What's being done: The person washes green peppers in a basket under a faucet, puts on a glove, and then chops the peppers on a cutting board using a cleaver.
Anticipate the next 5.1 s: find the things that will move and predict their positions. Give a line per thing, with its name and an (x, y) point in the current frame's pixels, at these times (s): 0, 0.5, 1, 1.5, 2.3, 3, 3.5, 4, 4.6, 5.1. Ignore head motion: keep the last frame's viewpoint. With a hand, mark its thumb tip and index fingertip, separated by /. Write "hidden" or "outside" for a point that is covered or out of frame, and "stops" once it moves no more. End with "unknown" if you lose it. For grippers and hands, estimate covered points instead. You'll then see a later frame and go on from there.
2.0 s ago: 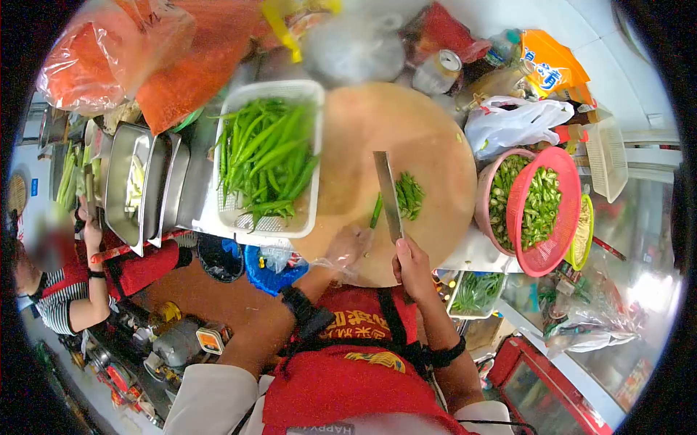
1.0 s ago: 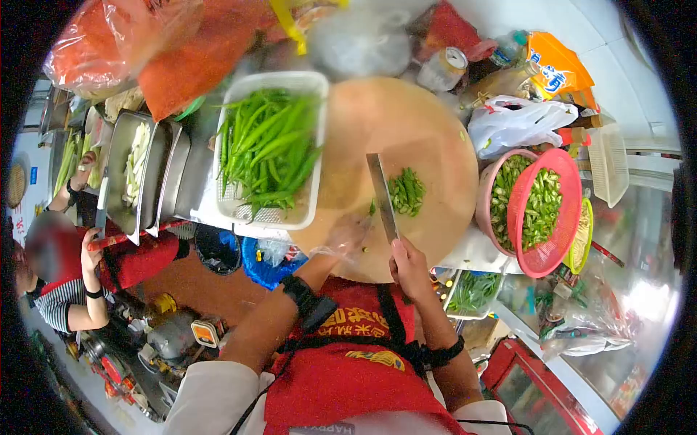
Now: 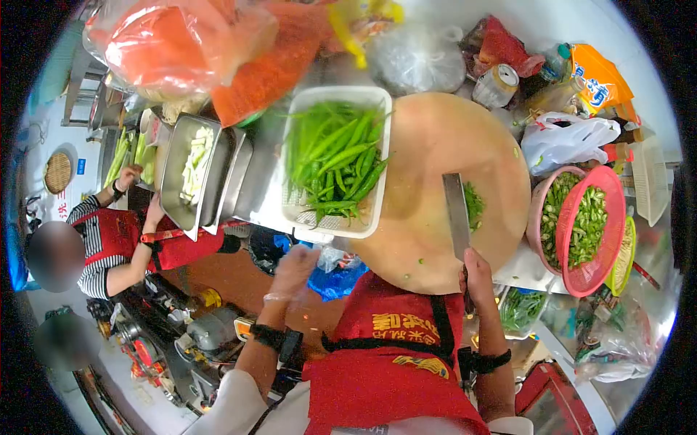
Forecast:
steel cleaver: (457, 217) (456, 217) (457, 216) (458, 215) (450, 206) (444, 207) (441, 208) (433, 208) (431, 211) (448, 212)
long green pepper: hidden hidden hidden (416, 172) (430, 226) (431, 222) (430, 215) (428, 215) hidden hidden
left hand: (316, 253)/(311, 256) (385, 168)/(379, 166) (394, 173)/(385, 163) (401, 217)/(402, 213) (416, 252)/(415, 258) (422, 243)/(420, 244) (425, 233)/(421, 240) (423, 230)/(418, 231) (419, 226)/(415, 228) (362, 272)/(354, 266)
right hand: (468, 249)/(460, 262) (464, 251)/(456, 254) (467, 250)/(459, 253) (464, 252)/(459, 247) (456, 246)/(449, 241) (453, 243)/(445, 250) (450, 244)/(443, 254) (445, 244)/(438, 250) (444, 246)/(437, 254) (466, 243)/(461, 258)

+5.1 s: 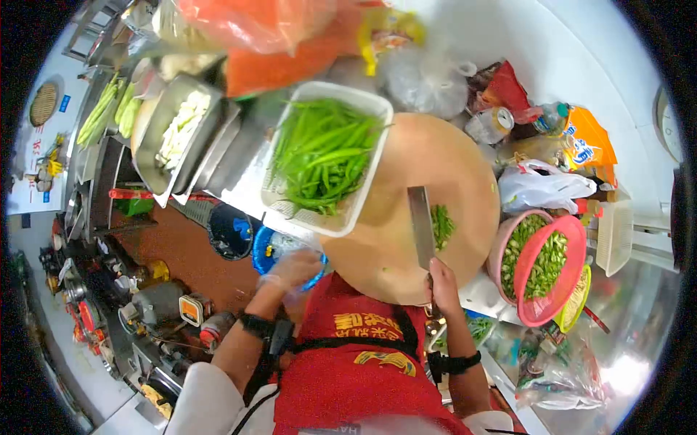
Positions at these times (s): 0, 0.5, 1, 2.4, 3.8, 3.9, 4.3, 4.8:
long green pepper: hidden hidden (413, 219) (404, 233) hidden hidden hidden hidden
left hand: (328, 270)/(320, 264) (359, 156)/(354, 147) (384, 227)/(383, 219) (399, 251)/(397, 259) (378, 248)/(375, 246) (359, 254)/(359, 251) (287, 201)/(283, 202) (344, 180)/(340, 181)
right hand: (433, 260)/(426, 273) (428, 261)/(421, 266) (428, 262)/(422, 257) (421, 259)/(412, 269) (418, 264)/(412, 276) (426, 264)/(420, 277) (427, 264)/(419, 270) (426, 266)/(419, 269)

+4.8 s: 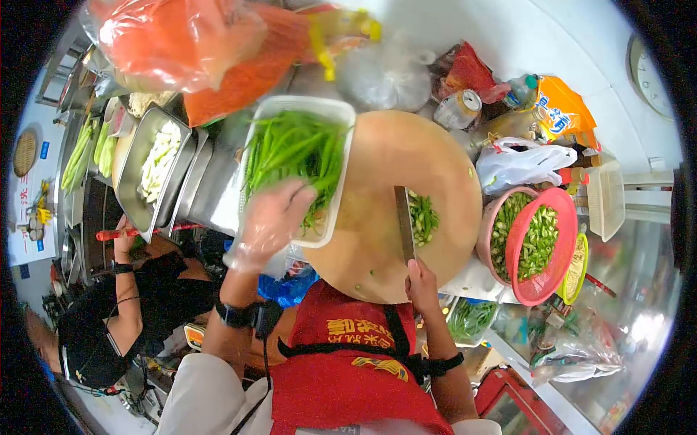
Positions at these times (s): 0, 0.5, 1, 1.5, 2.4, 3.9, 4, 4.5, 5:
steel cleaver: (405, 226) (405, 225) (395, 221) (392, 224) (392, 225) (382, 228) (386, 227) (404, 229) (402, 227)
left hand: (308, 193)/(306, 194) (363, 269)/(361, 262) (364, 266)/(360, 264) (368, 264)/(364, 263) (375, 254)/(368, 255) (368, 253)/(368, 249) (366, 245)/(365, 242) (322, 267)/(312, 265) (308, 157)/(306, 149)
right hand: (412, 262)/(406, 266) (411, 258)/(403, 264) (406, 257)/(398, 259) (403, 261)/(396, 269) (399, 261)/(392, 268) (395, 266)/(389, 259) (393, 266)/(388, 260) (414, 261)/(407, 274) (412, 259)/(403, 269)

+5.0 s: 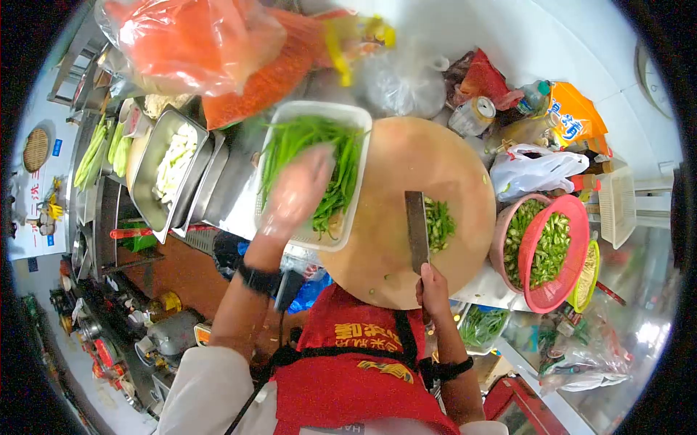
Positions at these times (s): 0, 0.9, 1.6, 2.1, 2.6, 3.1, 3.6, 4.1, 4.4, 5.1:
steel cleaver: (417, 233) (418, 232) (404, 225) (401, 226) (400, 227) (400, 236) (397, 229) (394, 233) (391, 236) (443, 263)
left hand: (326, 162)/(324, 155) (369, 250)/(370, 241) (367, 270)/(357, 270) (372, 266)/(364, 271) (377, 270)/(377, 271) (381, 259)/(382, 259) (378, 254)/(377, 257) (379, 255)/(373, 258) (380, 253)/(374, 258) (308, 288)/(301, 275)
right hand: (426, 264)/(417, 274) (425, 265)/(417, 275) (411, 268)/(410, 257) (407, 265)/(406, 258) (409, 267)/(408, 256) (407, 270)/(406, 257) (407, 270)/(405, 257) (405, 274)/(400, 265) (403, 277)/(399, 272) (449, 303)/(439, 311)

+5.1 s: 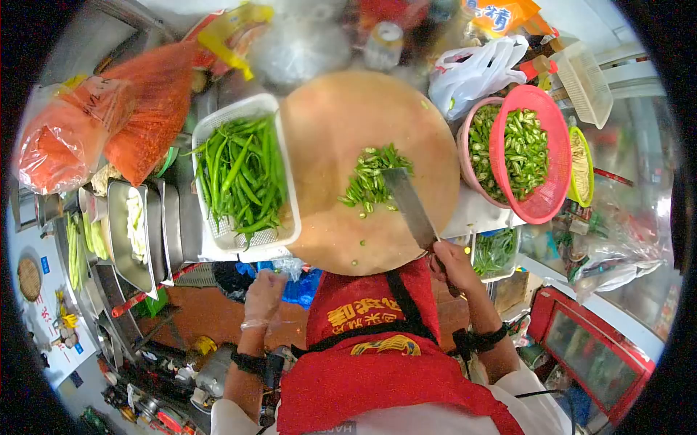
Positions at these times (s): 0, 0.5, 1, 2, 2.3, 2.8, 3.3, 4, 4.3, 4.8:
steel cleaver: (412, 208) (434, 210) (434, 209) (361, 217) (383, 195) (382, 195) (363, 197) (363, 191) (356, 183) (347, 197)
long green pepper: hidden hidden hidden hidden hidden (241, 172) (340, 211) (345, 206) (345, 205) (337, 211)
left hand: (291, 285)/(280, 275) (361, 187)/(352, 178) (357, 189)/(352, 179) (201, 279)/(206, 296) (206, 222)/(208, 220) (245, 204)/(251, 208) (345, 232)/(351, 239) (349, 237)/(344, 231) (348, 236)/(345, 225) (340, 239)/(339, 235)
right hand: (434, 247)/(428, 259) (444, 250)/(441, 243) (444, 248)/(440, 249) (394, 243)/(393, 247) (409, 223)/(410, 236) (406, 226)/(409, 241) (388, 228)/(386, 241) (385, 222)/(382, 232) (379, 220)/(378, 231) (378, 232)/(373, 228)

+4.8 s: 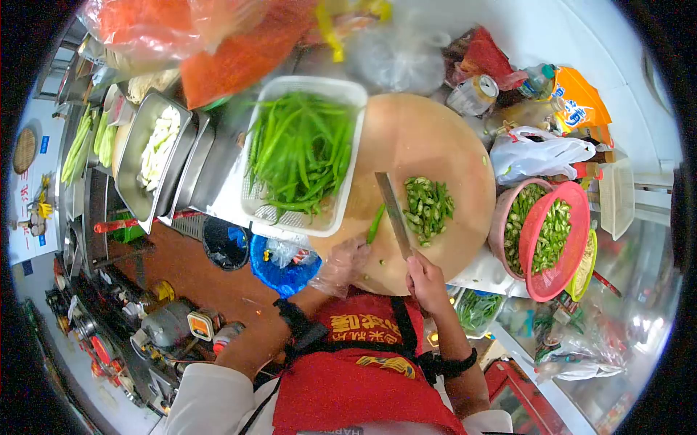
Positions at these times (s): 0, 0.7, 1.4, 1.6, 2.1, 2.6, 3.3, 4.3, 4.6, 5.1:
steel cleaver: (394, 215) (401, 231) (412, 207) (409, 207) (406, 212) (403, 217) (398, 221) (419, 221) (419, 220) (412, 212)
long green pepper: (376, 224) (354, 237) (392, 216) (392, 218) (391, 219) (390, 221) hidden hidden hidden hidden
long green pepper: hidden hidden hidden hidden hidden hidden hidden (276, 134) (368, 200) (386, 229)
left hand: (369, 251)/(367, 246) (349, 257)/(351, 261) (383, 243)/(384, 239) (378, 246)/(383, 237) (380, 239)/(380, 235) (385, 235)/(384, 226) (380, 234)/(379, 233) (278, 162)/(266, 158) (358, 223)/(357, 205) (369, 263)/(366, 252)
right hand: (412, 259)/(404, 252) (411, 273)/(409, 275) (419, 248)/(411, 263) (416, 246)/(409, 262) (416, 248)/(409, 266) (414, 256)/(406, 265) (413, 258)/(408, 273) (430, 253)/(423, 271) (427, 253)/(419, 268) (420, 250)/(414, 264)

